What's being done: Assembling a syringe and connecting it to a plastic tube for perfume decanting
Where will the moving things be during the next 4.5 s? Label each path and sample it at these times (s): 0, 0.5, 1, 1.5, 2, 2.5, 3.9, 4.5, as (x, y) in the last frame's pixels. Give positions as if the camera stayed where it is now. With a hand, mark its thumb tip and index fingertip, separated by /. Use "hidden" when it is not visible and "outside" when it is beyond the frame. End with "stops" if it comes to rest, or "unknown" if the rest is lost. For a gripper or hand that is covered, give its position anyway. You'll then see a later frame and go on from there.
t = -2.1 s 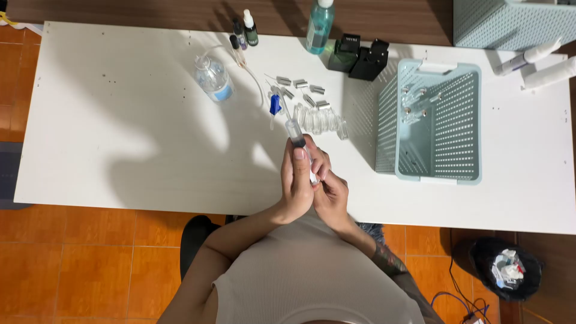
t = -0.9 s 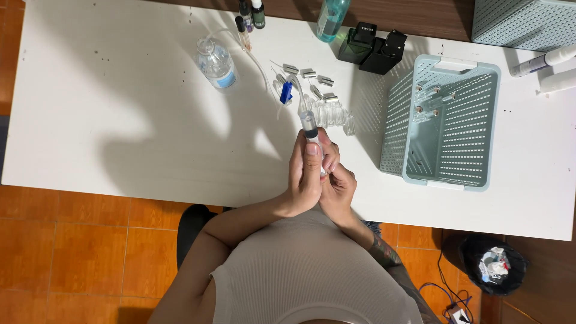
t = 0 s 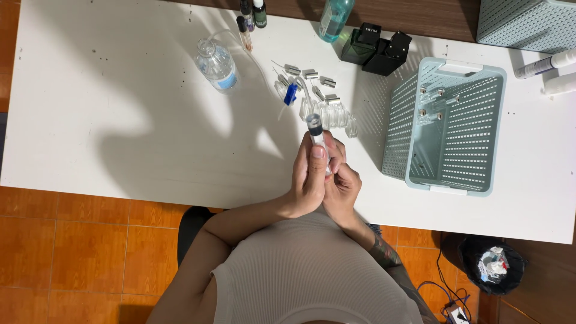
clear plastic syringe with white plunger: (318, 140) (321, 137) (324, 141) (323, 136) (315, 133) (310, 131) (305, 138) (300, 141)
clear plastic tube with blue clamp: (291, 93) (294, 91) (296, 95) (298, 91) (290, 93) (281, 90) (270, 87) (262, 84)
left hand: (316, 148)/(337, 147) (319, 147)/(339, 147) (319, 151)/(338, 153) (320, 147)/(340, 149) (315, 142)/(333, 141) (307, 137)/(326, 134) (293, 132)/(311, 130) (285, 129)/(304, 126)
right hand: (326, 171)/(326, 180) (328, 169)/(329, 178) (327, 166)/(327, 160) (329, 166)/(331, 155) (324, 163)/(324, 169) (324, 164)/(320, 167) (320, 175)/(317, 176) (319, 179)/(316, 182)

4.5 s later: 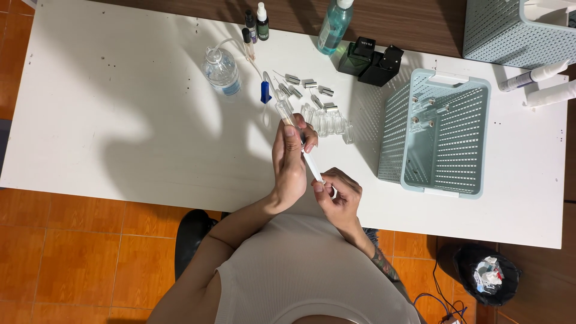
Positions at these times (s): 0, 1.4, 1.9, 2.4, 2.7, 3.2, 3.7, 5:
clear plastic syringe with white plunger: (300, 144) (396, 149) (398, 155) (413, 160) (415, 167) (403, 166) (325, 167) (336, 163)
clear plastic tube with blue clamp: (265, 91) (310, 151) (315, 153) (327, 162) (328, 169) (305, 158) (309, 171) (315, 175)
left hand: (286, 131)/(303, 129) (336, 164)/(342, 161) (336, 164)/(342, 175) (347, 174)/(349, 189) (345, 183)/(348, 200) (316, 175)/(324, 190) (280, 153)/(293, 172) (322, 169)/(322, 173)
right hand: (316, 180)/(314, 184) (391, 158)/(402, 123) (379, 165)/(370, 161) (394, 171)/(394, 168) (395, 178)/(394, 176) (365, 175)/(366, 169) (309, 174)/(301, 162) (316, 178)/(318, 171)

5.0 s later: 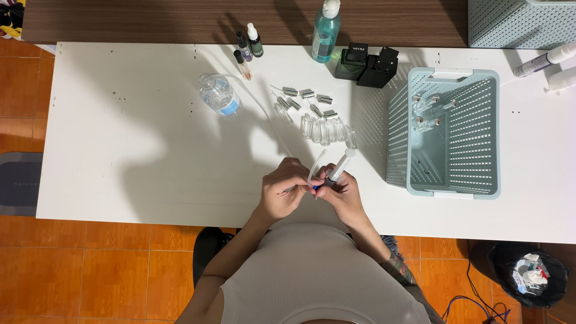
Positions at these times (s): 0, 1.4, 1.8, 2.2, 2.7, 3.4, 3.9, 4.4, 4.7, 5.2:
clear plastic syringe with white plunger: (337, 172) (353, 159) (366, 167) (364, 174) (371, 171) (355, 180) (360, 175) (372, 173) (366, 177) (365, 175)
clear plastic tube with blue clamp: (315, 186) (289, 170) (251, 164) (250, 162) stops
small clear glass vial: (284, 114) (284, 114) (284, 114) (284, 114) (284, 114) (282, 114) (282, 129) (299, 147) (308, 156) (308, 157)
left hand: (318, 182)/(318, 186) (284, 168)/(294, 168) (250, 165)/(253, 162) (258, 165)/(255, 159) (298, 147)/(294, 133) (299, 111)/(272, 106) (285, 133)/(271, 113) (310, 152)/(309, 134) (321, 162)/(319, 146) (318, 162)/(318, 147)
right hand: (317, 190)/(319, 182) (346, 168)/(333, 160) (351, 164)/(345, 152) (341, 175)/(353, 150) (373, 218)/(375, 148) (355, 236)/(351, 164) (367, 232)/(358, 162) (426, 233)/(364, 160) (433, 223)/(353, 169) (434, 207)/(353, 166)

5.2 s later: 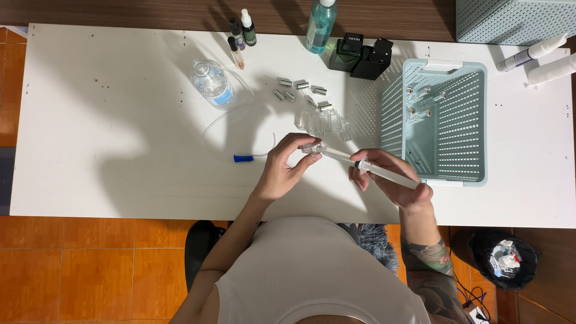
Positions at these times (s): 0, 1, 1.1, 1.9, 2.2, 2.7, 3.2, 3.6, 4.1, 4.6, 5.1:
clear plastic syringe with white plunger: (365, 167) (366, 131) (365, 131) (367, 123) (369, 117) (369, 117) (367, 117) stops
right hand: (434, 196)/(352, 159) (439, 111)/(354, 126) (438, 109)/(354, 125) (434, 103)/(357, 117) (436, 85)/(364, 112) (438, 82)/(364, 110) (432, 83)/(364, 109) (430, 85)/(366, 111) (426, 86)/(357, 118) (426, 86)/(364, 115) (432, 83)/(365, 120)

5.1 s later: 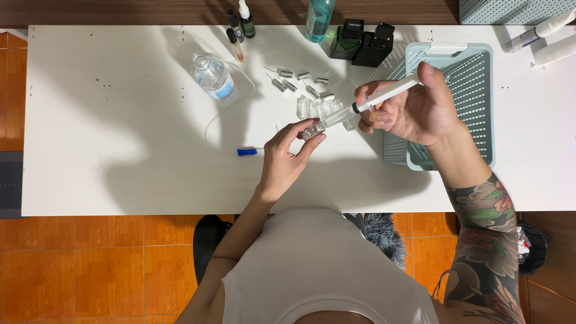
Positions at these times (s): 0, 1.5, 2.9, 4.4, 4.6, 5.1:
right hand: (434, 62)/(366, 104) (417, 67)/(358, 103) (409, 68)/(358, 100) (405, 71)/(361, 103) (405, 73)/(360, 104) (430, 78)/(368, 102)

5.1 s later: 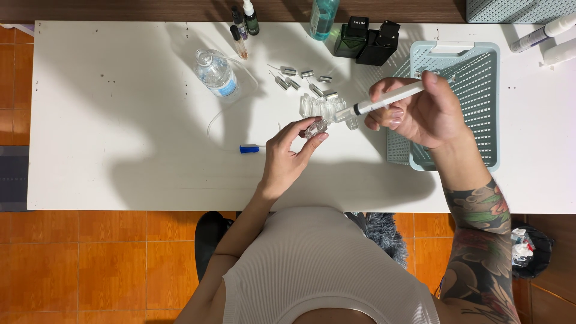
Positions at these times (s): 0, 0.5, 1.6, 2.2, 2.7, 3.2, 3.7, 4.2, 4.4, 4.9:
clear plastic syringe with white plunger: (373, 103) (387, 106) (372, 110) (216, 48) (193, 41) (189, 42) (191, 36) (196, 33) (197, 35) (189, 37)
small clear glass vial: (315, 130) (316, 131) (293, 137) (289, 153) stops
left hand: (323, 136)/(318, 119) (324, 137)/(318, 121) (299, 142)/(295, 130) (300, 155)/(294, 145) stops
right hand: (435, 76)/(371, 100) (455, 79)/(387, 98) (438, 102)/(379, 108) (227, 27)/(204, 43) (185, 18)/(184, 44) (175, 14)/(178, 42) (181, 3)/(180, 37) (198, 3)/(184, 27) (203, 6)/(186, 26) (177, 7)/(180, 37)

